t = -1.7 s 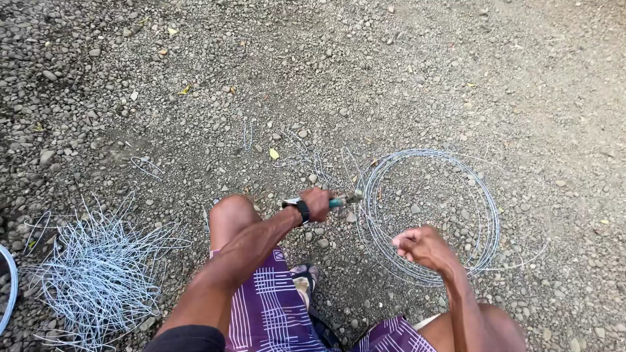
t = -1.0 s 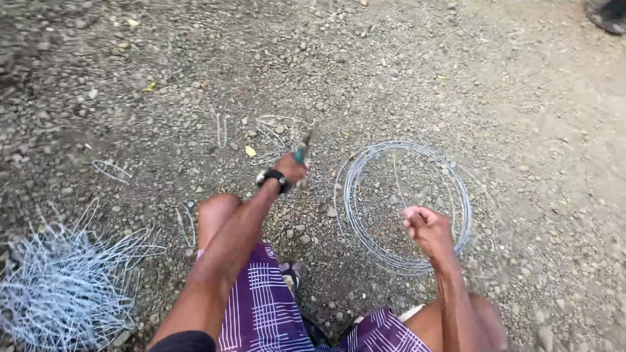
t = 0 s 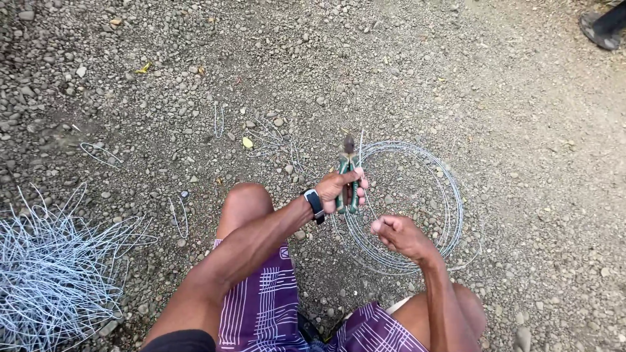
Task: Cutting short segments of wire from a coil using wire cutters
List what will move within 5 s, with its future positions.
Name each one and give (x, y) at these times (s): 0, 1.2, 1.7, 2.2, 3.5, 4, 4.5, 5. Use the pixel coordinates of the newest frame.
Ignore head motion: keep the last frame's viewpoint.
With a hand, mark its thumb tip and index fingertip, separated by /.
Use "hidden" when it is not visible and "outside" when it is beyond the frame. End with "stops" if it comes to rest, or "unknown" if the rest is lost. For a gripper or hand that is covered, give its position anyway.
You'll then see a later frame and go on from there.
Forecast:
green-handled wire cutters: (348, 172) (363, 208) (367, 209) (353, 209) (335, 179) (356, 177) (345, 172) (364, 213)
thin silver wire coil: (402, 206) (409, 203) (411, 204) (406, 212) (408, 213) (414, 204) (416, 203) (419, 195)
left hand: (362, 172)/(362, 178) (356, 228)/(351, 219) (362, 228)/(352, 223) (351, 225)/(337, 222) (345, 189)/(345, 192) (372, 179)/(372, 183) (358, 174)/(357, 180) (376, 224)/(366, 231)
right hand: (375, 224)/(379, 234) (407, 205)/(405, 205) (391, 210)/(387, 207) (381, 216)/(375, 209) (404, 210)/(401, 210) (382, 206)/(387, 202) (383, 226)/(385, 227) (400, 220)/(428, 206)

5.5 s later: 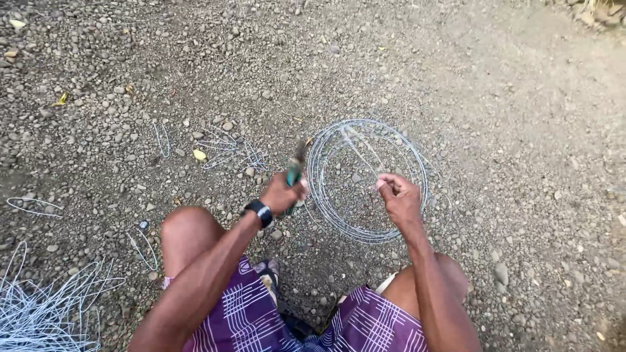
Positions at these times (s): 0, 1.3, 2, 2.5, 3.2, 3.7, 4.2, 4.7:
green-handled wire cutters: (294, 173) (300, 171) (276, 169) (305, 172) (304, 166) (311, 193) (292, 166) (329, 194)
thin silver wire coil: (367, 181) (366, 180) (358, 180) (364, 174) (357, 171) (362, 166) (365, 171) (366, 175)
left hand: (305, 182)/(306, 184) (307, 191)/(299, 188) (285, 181)/(281, 186) (320, 181)/(319, 182) (319, 165)/(318, 169) (327, 200)/(319, 210) (304, 184)/(298, 181) (330, 213)/(319, 213)
right hand: (378, 184)/(379, 177) (353, 196)/(353, 209) (374, 182)/(367, 180) (348, 177)/(344, 173) (333, 192)/(333, 193) (356, 200)/(375, 184) (375, 187)/(375, 187) (355, 183)/(354, 180)

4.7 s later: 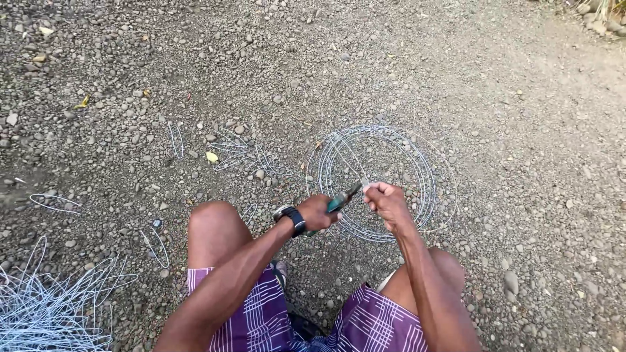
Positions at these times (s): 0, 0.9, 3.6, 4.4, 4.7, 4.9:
green-handled wire cutters: (339, 201) (318, 190) (323, 159) (306, 150) (310, 154) (296, 154)
thin silver wire coil: (377, 183) (379, 177) (368, 160) (365, 162) (377, 173) (375, 184)
left hand: (340, 220)/(330, 219) (317, 205)/(310, 199) (336, 174)/(335, 167) (322, 149)/(323, 147) (324, 154)/(323, 153) (313, 153)/(306, 153)
right hand: (366, 190)/(365, 188) (351, 200)/(351, 208) (362, 176)/(355, 169) unknown

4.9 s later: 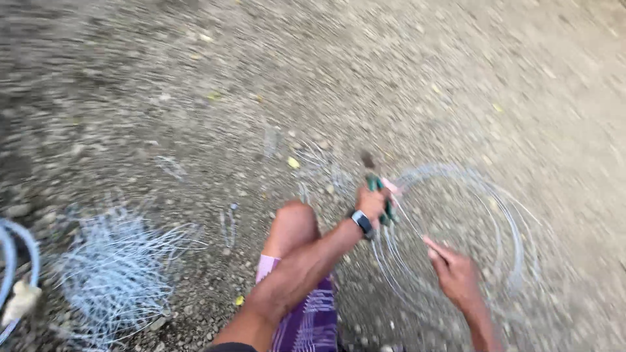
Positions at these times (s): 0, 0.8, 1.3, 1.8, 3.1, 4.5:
green-handled wire cutters: (376, 186) (397, 206) (392, 202) (397, 210) (410, 237) (370, 226)
thin silver wire coil: (452, 238) (459, 232) (458, 235) (466, 239) (454, 237) (453, 238)
left hand: (392, 189)/(386, 187) (413, 208)/(414, 214) (406, 204)/(406, 209) (411, 218)/(408, 223) (404, 256)/(396, 251) (363, 240)/(357, 235)
right hand: (432, 255)/(427, 239) (431, 243)/(426, 233) (445, 258)/(439, 256) (459, 251)/(473, 239) (442, 235)/(441, 229) (427, 264)/(424, 260)

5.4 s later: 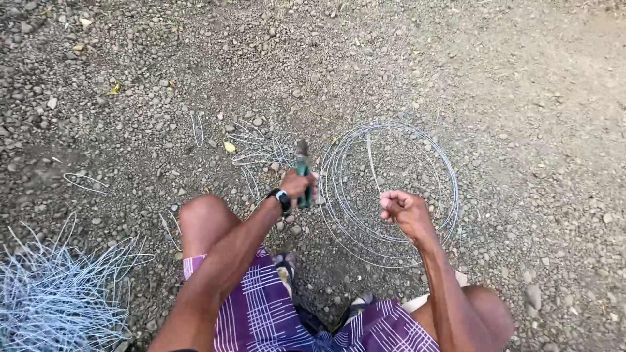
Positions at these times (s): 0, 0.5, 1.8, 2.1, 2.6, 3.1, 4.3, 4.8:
green-handled wire cutters: (303, 172) (335, 180) (324, 178) (356, 200) (352, 202) (345, 202) (341, 201) (332, 190)
left hand: (316, 180)/(315, 179) (350, 184)/(351, 186) (339, 191)/(336, 194) (355, 220)/(349, 215) (353, 216)/(344, 216) (346, 220)/(340, 213) (356, 206)/(354, 210) (347, 189)/(346, 194)
right hand: (383, 201)/(382, 197) (357, 198)/(367, 197) (400, 195)/(399, 192) (385, 189)/(383, 187) (376, 193)/(374, 190) (369, 200)/(365, 199) (366, 187)/(365, 163) (363, 193)/(362, 183)

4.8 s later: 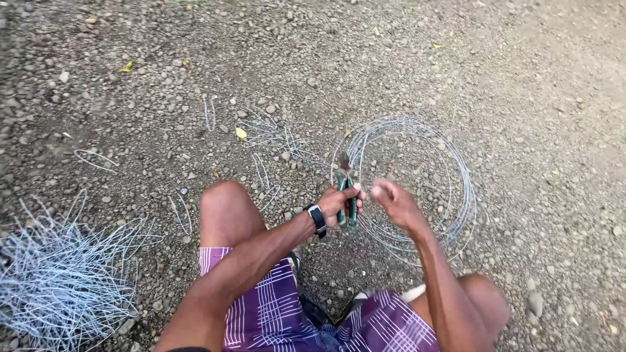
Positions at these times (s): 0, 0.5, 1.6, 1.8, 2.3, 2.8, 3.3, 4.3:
green-handled wire cutters: (345, 187) (336, 184) (363, 204) (360, 202) (343, 195) (316, 165) (357, 197) (339, 189)
bent wire segment: hidden hidden hidden hidden (341, 155) (300, 137) hidden hidden
left hand: (361, 187)/(359, 192) (349, 185)/(348, 189) (364, 224)/(356, 218) (361, 221)/(353, 214) (343, 203)/(342, 201) (319, 169)/(313, 169) (372, 200)/(368, 201) (351, 191)/(349, 198)
right hand: (378, 193)/(377, 182) (398, 212)/(408, 222) (389, 193)/(387, 189) (384, 197)/(380, 195) (380, 209)/(375, 204) (396, 190)/(392, 183) (377, 176)/(373, 172) (398, 207)/(414, 199)

